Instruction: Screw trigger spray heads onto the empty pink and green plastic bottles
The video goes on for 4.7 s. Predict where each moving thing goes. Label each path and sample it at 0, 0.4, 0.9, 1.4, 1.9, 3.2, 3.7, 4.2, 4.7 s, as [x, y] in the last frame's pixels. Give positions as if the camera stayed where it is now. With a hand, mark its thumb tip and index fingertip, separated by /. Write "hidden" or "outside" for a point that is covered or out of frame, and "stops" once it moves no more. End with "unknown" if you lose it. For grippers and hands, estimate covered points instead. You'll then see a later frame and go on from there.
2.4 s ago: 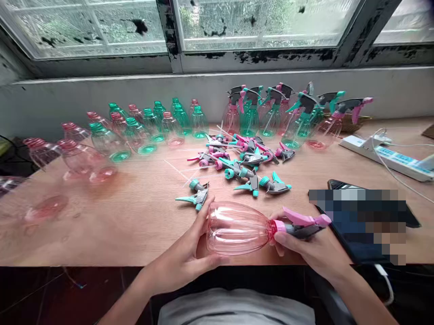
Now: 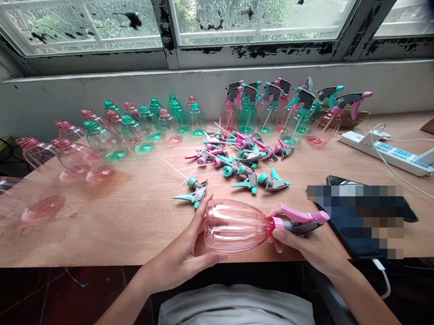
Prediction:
left hand: [221, 255]/[205, 193] [218, 251]/[207, 195] [223, 255]/[207, 196] [223, 256]/[207, 193] [218, 256]/[208, 197] [222, 261]/[206, 196] [223, 261]/[207, 196] [226, 268]/[202, 192] [221, 256]/[205, 195]
right hand: [270, 230]/[276, 243] [270, 230]/[270, 236] [270, 231]/[266, 232] [268, 232]/[273, 243] [270, 232]/[270, 235] [271, 230]/[268, 228] [270, 229]/[275, 244] [271, 229]/[268, 231] [273, 227]/[269, 223]

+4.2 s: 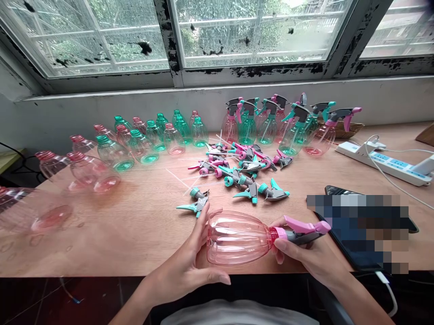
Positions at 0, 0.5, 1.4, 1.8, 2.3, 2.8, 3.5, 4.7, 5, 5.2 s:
left hand: [229, 281]/[205, 202] [224, 268]/[208, 204] [225, 269]/[208, 205] [218, 258]/[206, 205] [222, 267]/[208, 205] [223, 268]/[208, 207] [223, 267]/[207, 206] [226, 270]/[207, 205] [223, 266]/[208, 205] [226, 270]/[207, 205]
right hand: [274, 239]/[271, 242] [275, 237]/[272, 233] [273, 239]/[273, 251] [274, 239]/[274, 249] [274, 238]/[274, 246] [274, 238]/[276, 250] [274, 237]/[273, 252] [274, 238]/[270, 233] [274, 239]/[273, 243] [275, 239]/[272, 239]

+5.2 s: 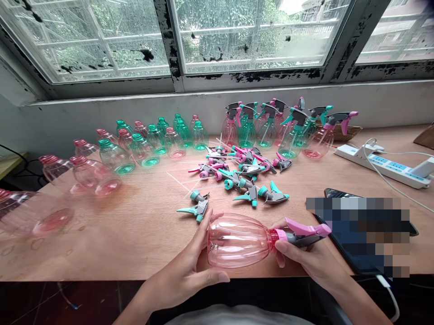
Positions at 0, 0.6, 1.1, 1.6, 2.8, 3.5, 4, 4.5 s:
left hand: [226, 274]/[207, 208] [227, 277]/[206, 207] [221, 266]/[206, 208] [225, 270]/[207, 208] stops
right hand: [275, 242]/[272, 243] [275, 241]/[275, 252] [275, 241]/[270, 237] [275, 242]/[273, 245] [274, 242]/[272, 252] [273, 243]/[274, 256] stops

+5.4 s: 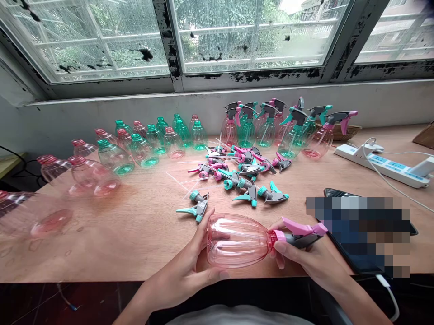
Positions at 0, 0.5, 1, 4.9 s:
right hand: [274, 243]/[274, 258] [274, 243]/[274, 258] [274, 242]/[273, 257] [275, 237]/[272, 238]

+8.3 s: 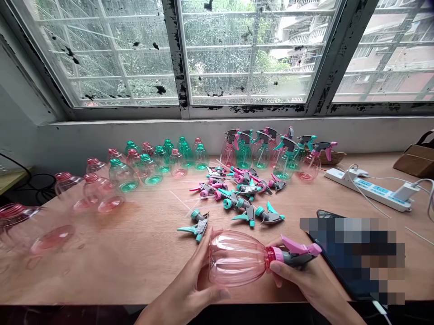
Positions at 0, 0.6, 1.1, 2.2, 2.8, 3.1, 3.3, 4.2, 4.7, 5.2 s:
pink spray bottle with pink and grey trigger head: [250, 258] [251, 258] [251, 258] [250, 258] [251, 257] [251, 257] [251, 255] [251, 256] [251, 260] [251, 270]
right hand: [269, 261]/[267, 256] [270, 258]/[273, 265] [270, 258]/[266, 252] [271, 258]/[267, 252] [270, 259]/[267, 253] [271, 257]/[271, 256] [271, 255]/[278, 270] [271, 257]/[268, 254] [271, 260]/[270, 265] [270, 289]/[271, 270]

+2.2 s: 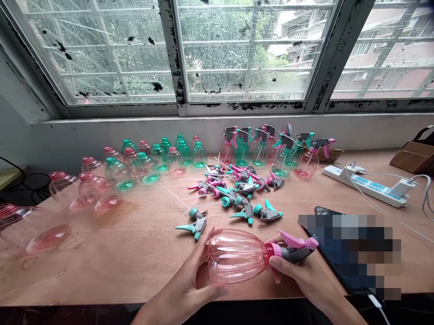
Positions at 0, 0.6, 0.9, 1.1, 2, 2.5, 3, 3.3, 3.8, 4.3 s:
pink spray bottle with pink and grey trigger head: [248, 255] [249, 254] [249, 255] [249, 252] [249, 253] [249, 257] [249, 267] [251, 266] [248, 281] [285, 168]
right hand: [269, 255]/[265, 249] [268, 256]/[265, 251] [269, 254]/[269, 253] [269, 252]/[276, 267] [269, 254]/[266, 251] [269, 257]/[268, 262] [268, 286]/[269, 267] [272, 280]/[270, 270] [273, 257]/[270, 286] [298, 161]/[307, 178]

